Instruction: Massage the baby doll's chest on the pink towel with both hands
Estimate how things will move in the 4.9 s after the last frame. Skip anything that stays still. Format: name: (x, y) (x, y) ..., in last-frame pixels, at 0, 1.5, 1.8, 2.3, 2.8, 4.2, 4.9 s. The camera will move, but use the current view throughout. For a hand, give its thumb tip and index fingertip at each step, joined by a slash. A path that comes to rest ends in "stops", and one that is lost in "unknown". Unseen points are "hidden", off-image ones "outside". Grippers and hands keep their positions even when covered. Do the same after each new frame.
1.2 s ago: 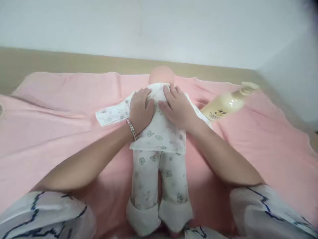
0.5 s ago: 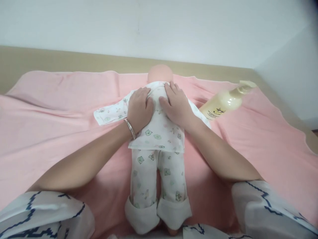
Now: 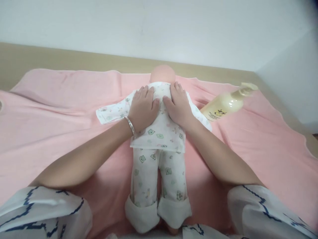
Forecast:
left hand: (157, 100)/(154, 90) (157, 100)/(158, 107) (155, 99)/(157, 103) (156, 95)/(159, 105) (161, 96)/(158, 88) (160, 105)/(159, 96) (157, 106)/(162, 105)
right hand: (166, 97)/(169, 84) (165, 101)/(165, 90) (165, 105)/(160, 102) (161, 110)/(160, 97) (166, 96)/(163, 89) (166, 102)/(166, 87) (164, 102)/(165, 89)

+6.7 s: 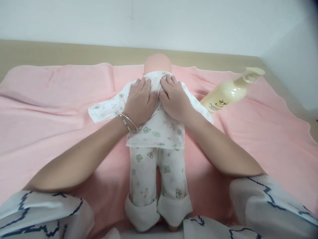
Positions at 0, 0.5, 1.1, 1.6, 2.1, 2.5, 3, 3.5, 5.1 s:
left hand: (156, 91)/(153, 80) (156, 96)/(153, 83) (152, 92)/(153, 83) (150, 89)/(154, 87) (152, 90)/(156, 86) (155, 97)/(158, 86) (148, 89)/(152, 83) (149, 84)/(151, 86) (146, 96)/(148, 85)
right hand: (163, 92)/(157, 81) (161, 93)/(158, 80) (160, 101)/(155, 91) (156, 103)/(156, 87) (157, 98)/(157, 83) (159, 94)/(156, 78) (164, 90)/(161, 72) (158, 100)/(147, 76) unknown

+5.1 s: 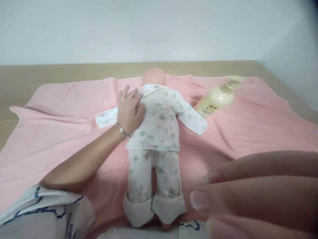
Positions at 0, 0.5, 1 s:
left hand: (143, 104)/(145, 94) (203, 77)/(207, 72) (240, 8)/(246, 51)

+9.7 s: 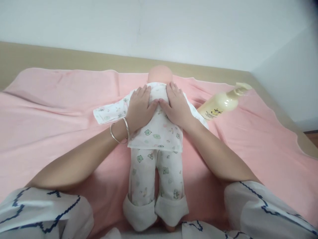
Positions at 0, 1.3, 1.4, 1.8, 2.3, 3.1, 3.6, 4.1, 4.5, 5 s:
left hand: (156, 99)/(154, 88) (156, 95)/(156, 91) (155, 95)/(156, 91) (155, 95)/(156, 91) (157, 97)/(158, 95) (159, 101)/(160, 97) (153, 97)/(155, 99) (156, 97)/(156, 92) (154, 99)/(160, 98) (157, 101)/(159, 95)
right hand: (160, 99)/(164, 84) (163, 101)/(160, 104) (164, 99)/(161, 97) (163, 99)/(163, 89) (163, 98)/(162, 91) (163, 97)/(162, 96) (159, 108)/(160, 95) (162, 98)/(162, 90) (162, 102)/(161, 92) (164, 97)/(158, 93)

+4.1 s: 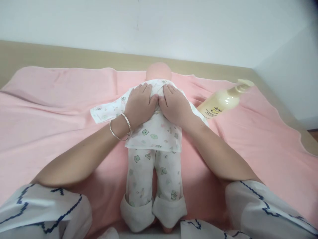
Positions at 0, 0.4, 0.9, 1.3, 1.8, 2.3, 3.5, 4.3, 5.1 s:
left hand: (155, 96)/(154, 90) (152, 98)/(159, 97) (156, 99)/(157, 94) (149, 94)/(154, 92) (151, 94)/(152, 88) (151, 94)/(154, 88) (153, 93)/(154, 98) (150, 92)/(155, 94) (151, 93)/(155, 90)
right hand: (161, 96)/(161, 88) (161, 101)/(160, 90) (163, 96)/(157, 91) (158, 105)/(157, 92) (161, 97)/(158, 86) (161, 98)/(159, 86) (160, 103)/(157, 96) (158, 106)/(156, 95) (159, 97)/(158, 85)

